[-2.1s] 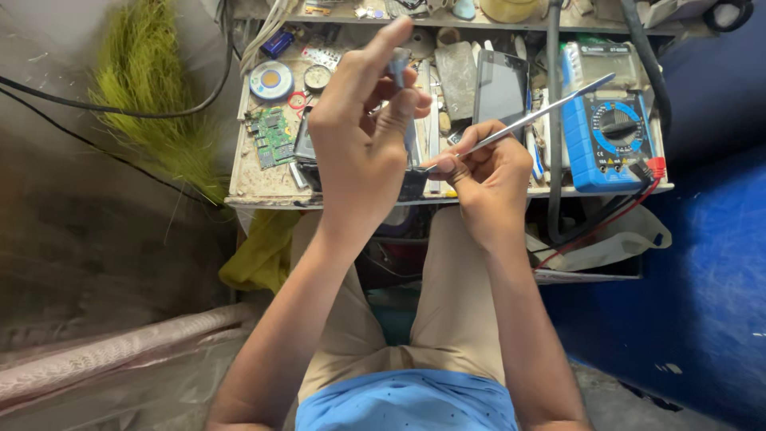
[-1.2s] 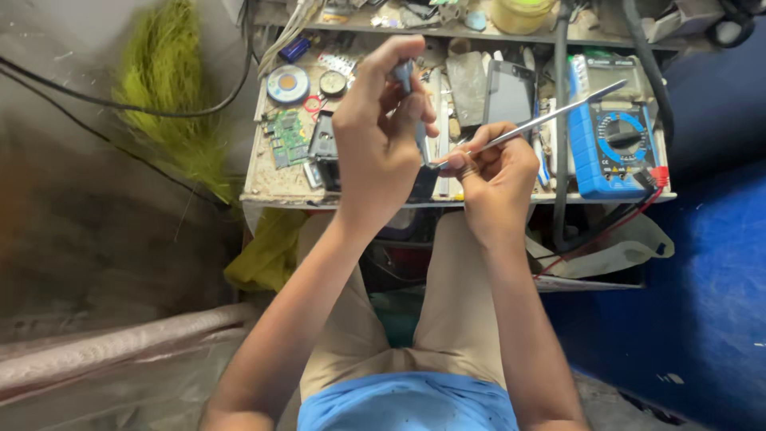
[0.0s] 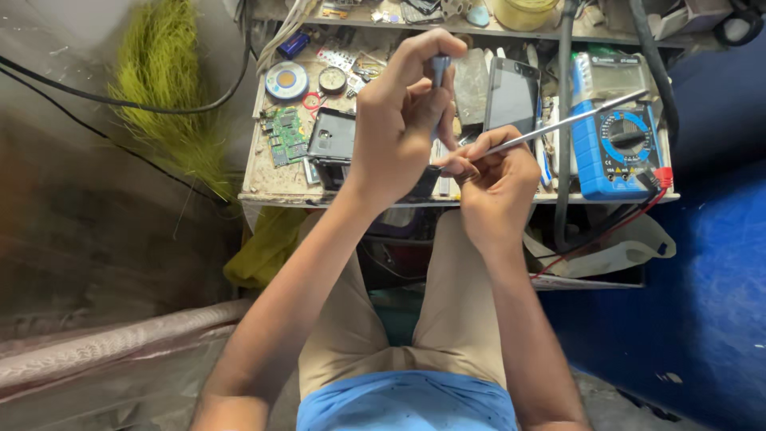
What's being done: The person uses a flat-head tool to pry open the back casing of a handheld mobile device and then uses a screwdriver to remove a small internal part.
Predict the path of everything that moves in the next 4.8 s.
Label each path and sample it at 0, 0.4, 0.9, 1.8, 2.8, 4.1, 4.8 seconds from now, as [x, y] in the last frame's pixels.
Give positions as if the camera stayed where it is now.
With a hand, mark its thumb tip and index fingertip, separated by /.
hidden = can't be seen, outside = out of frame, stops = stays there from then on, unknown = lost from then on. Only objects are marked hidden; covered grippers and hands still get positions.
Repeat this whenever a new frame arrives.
grey precision screwdriver: [436, 105] [422, 109] [420, 108] [429, 109] [429, 104] [420, 100] [432, 100]
flat metal pry tool: [543, 129] [544, 132] [545, 133] [545, 135] [530, 114] [528, 139] [530, 136]
left hand: [447, 95]/[455, 59] [434, 88]/[427, 52] [433, 87]/[426, 50] [442, 87]/[447, 49] [442, 81]/[445, 49] [430, 71]/[430, 39] [440, 73]/[441, 40]

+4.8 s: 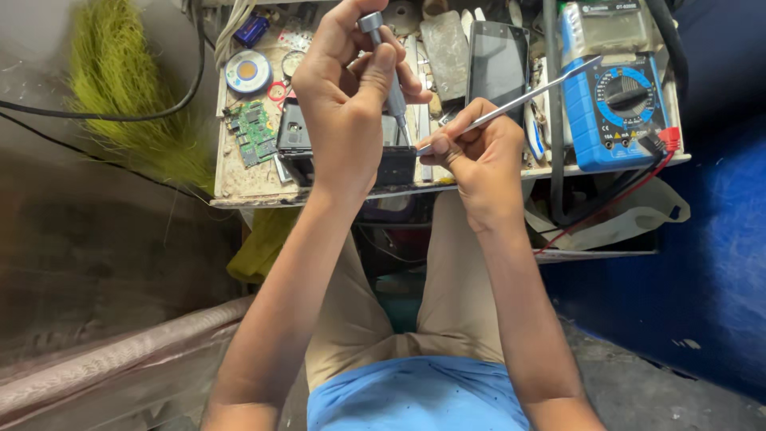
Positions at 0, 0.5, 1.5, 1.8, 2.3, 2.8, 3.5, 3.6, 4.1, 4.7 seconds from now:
grey precision screwdriver: [390, 79] [401, 85] [392, 97] [326, 80] [266, 115] [263, 122] [261, 122] [261, 122] [254, 119] [240, 144]
flat metal pry tool: [510, 105] [513, 110] [459, 226] [474, 222] [462, 199] [422, 90] [427, 95] [431, 99] [447, 126] [395, 29]
black smartphone without back cover: [383, 168] [385, 169] [388, 179] [361, 159] [352, 160] [343, 159] [343, 158] [343, 158] [321, 155] [338, 160]
left hand: [396, 46]/[390, 7] [412, 54]/[407, 11] [409, 132]/[421, 95] [391, 171]/[347, 84] [332, 163]/[270, 101] [335, 161]/[266, 108] [338, 157]/[266, 114] [338, 156]/[265, 113] [334, 150]/[258, 109] [325, 159]/[243, 129]
right hand: [432, 132]/[451, 132] [423, 145]/[446, 143] [403, 185]/[408, 158] [406, 163]/[404, 138] [397, 128]/[383, 84] [343, 120]/[379, 100] [340, 118]/[380, 113] [343, 120]/[382, 111] [339, 104]/[361, 117] [349, 110]/[342, 97]

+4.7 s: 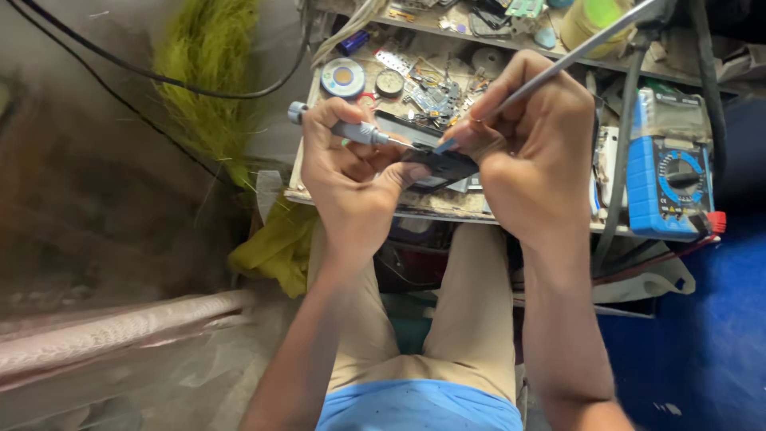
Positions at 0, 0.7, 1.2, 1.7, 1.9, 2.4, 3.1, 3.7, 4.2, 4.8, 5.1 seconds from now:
grey precision screwdriver: [349, 129] [332, 119] [356, 106] [352, 102] [362, 107] [383, 120] [364, 140] [400, 121] [344, 111] [375, 128] [375, 128]
flat metal pry tool: [551, 72] [541, 167] [542, 169] [528, 162] [532, 129] [538, 126] [594, 203] [616, 219] [619, 229] [608, 245] [603, 287]
black smartphone without back cover: [438, 168] [422, 165] [415, 170] [409, 170] [407, 160] [425, 181] [492, 274] [509, 280] [514, 279] [487, 263] [482, 261]
left hand: [419, 163]/[362, 117] [402, 159]/[352, 111] [413, 171]/[381, 112] [426, 186]/[367, 128] [427, 164]/[375, 123] [447, 172]/[399, 143] [416, 156]/[394, 172] [408, 153]/[395, 145] [358, 132]/[336, 94] [451, 222]/[420, 183] [484, 276]/[493, 236]
right hand: [469, 127]/[482, 115] [462, 135]/[444, 112] [442, 136]/[428, 133] [433, 137]/[423, 140] [426, 105]/[416, 117] [450, 105]/[438, 117] [552, 194]/[519, 198] [584, 200]/[551, 198] [589, 208]/[560, 206] [560, 210]/[532, 200] [548, 222]/[531, 198]

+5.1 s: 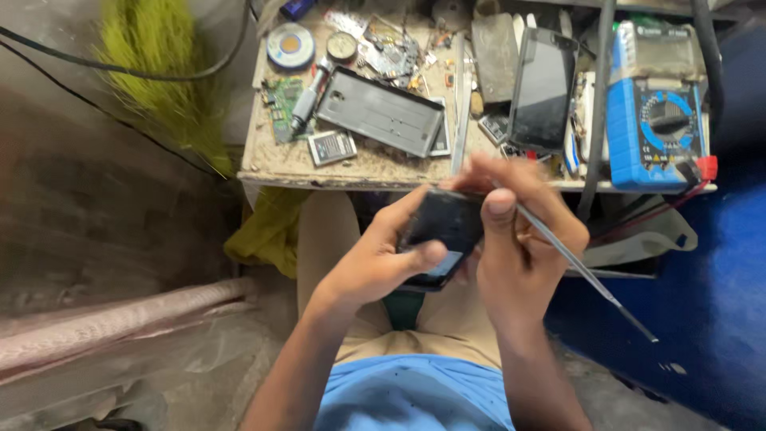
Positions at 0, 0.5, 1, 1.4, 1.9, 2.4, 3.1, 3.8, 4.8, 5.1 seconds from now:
flat metal pry tool: [569, 255] [614, 229] [608, 247] [605, 260] [613, 274] [633, 275] [640, 286] [647, 310] [594, 342] [591, 336]
black smartphone without back cover: [440, 237] [437, 246] [431, 257] [428, 264] [430, 267] [440, 273] [442, 281] [439, 289] [422, 289] [419, 287]
left hand: [441, 253]/[462, 208] [376, 271]/[457, 235] [380, 289]/[455, 242] [381, 296]/[454, 244] [386, 297]/[456, 247] [375, 293]/[453, 260] [373, 300]/[453, 267] [353, 325]/[453, 273] [359, 324]/[457, 271] [359, 323]/[457, 274]
right hand: [500, 187]/[488, 162] [533, 223]/[552, 213] [528, 237]/[556, 236] [529, 248]/[556, 250] [537, 253]/[560, 256] [599, 262]/[614, 268] [599, 274]/[617, 284] [602, 288]/[629, 274] [528, 339]/[549, 328] [522, 330]/[533, 328]

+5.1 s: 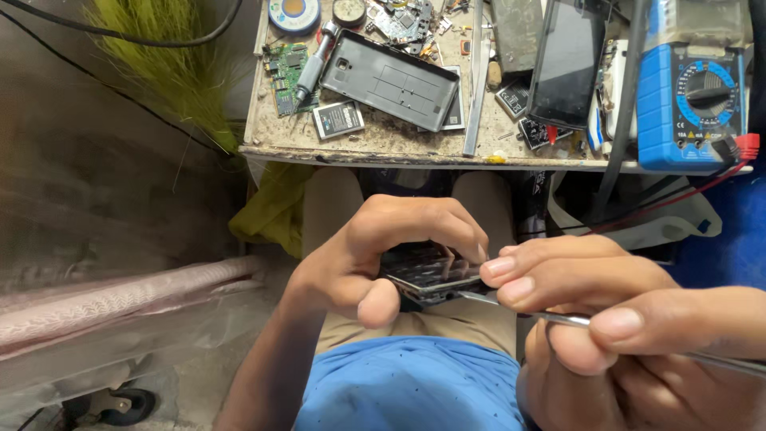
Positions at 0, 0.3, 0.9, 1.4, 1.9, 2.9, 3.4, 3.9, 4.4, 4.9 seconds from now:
flat metal pry tool: [634, 336] [633, 337] [637, 331] [623, 183] [612, 168] [539, 219] [551, 106] [544, 20] [520, 37] [517, 59]
black smartphone without back cover: [431, 272] [431, 272] [437, 274] [448, 269] [463, 275] [444, 204] [445, 130] [459, 79] [452, 75] [471, 48]
left hand: [362, 313]/[472, 258] [365, 314]/[472, 256] [386, 319]/[473, 254] [402, 304]/[464, 251] [409, 296]/[471, 251] [468, 282]/[438, 153] [492, 140]/[454, 60] [498, 34]/outside [486, 42]/[460, 3] [469, 47]/outside
right hand: [551, 325]/[562, 323] [551, 333]/[581, 317] [559, 307]/[566, 285] [528, 235]/[548, 219] [516, 235]/[525, 221] [447, 233]/[487, 130] [477, 71]/[486, 20] outside outside outside

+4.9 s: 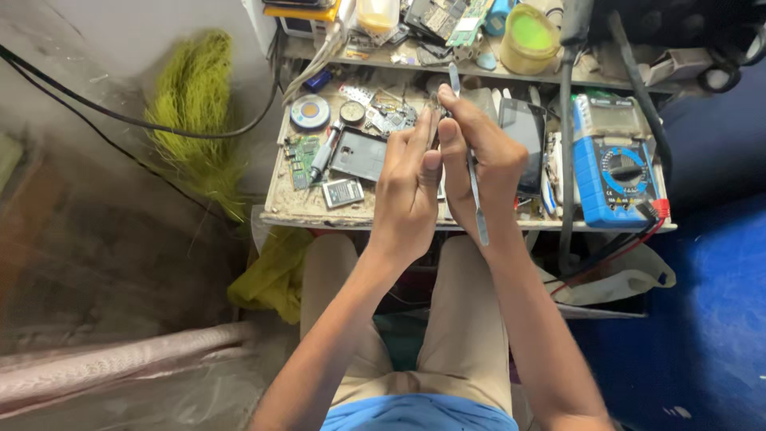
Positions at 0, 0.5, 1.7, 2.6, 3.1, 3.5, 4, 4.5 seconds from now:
flat metal pry tool: [468, 157] [472, 161] [590, 204] [583, 262] [580, 267] [577, 260] [558, 243] [570, 230]
black smartphone without back cover: [437, 150] [443, 146] [417, 218] [445, 246] [442, 246] [447, 239] [437, 213] [441, 235]
left hand: [435, 149]/[428, 107] [434, 147]/[434, 111] [379, 222]/[439, 200] [419, 282]/[453, 210] [439, 296]/[450, 210] [451, 290]/[447, 206] [453, 244]/[431, 184] [454, 267]/[439, 198]
right hand: [448, 115]/[447, 89] [451, 122]/[452, 93] [556, 171]/[553, 125] [525, 234]/[557, 246] [526, 242]/[542, 258] [530, 242]/[555, 250] [512, 222]/[518, 226] [542, 219]/[552, 216]

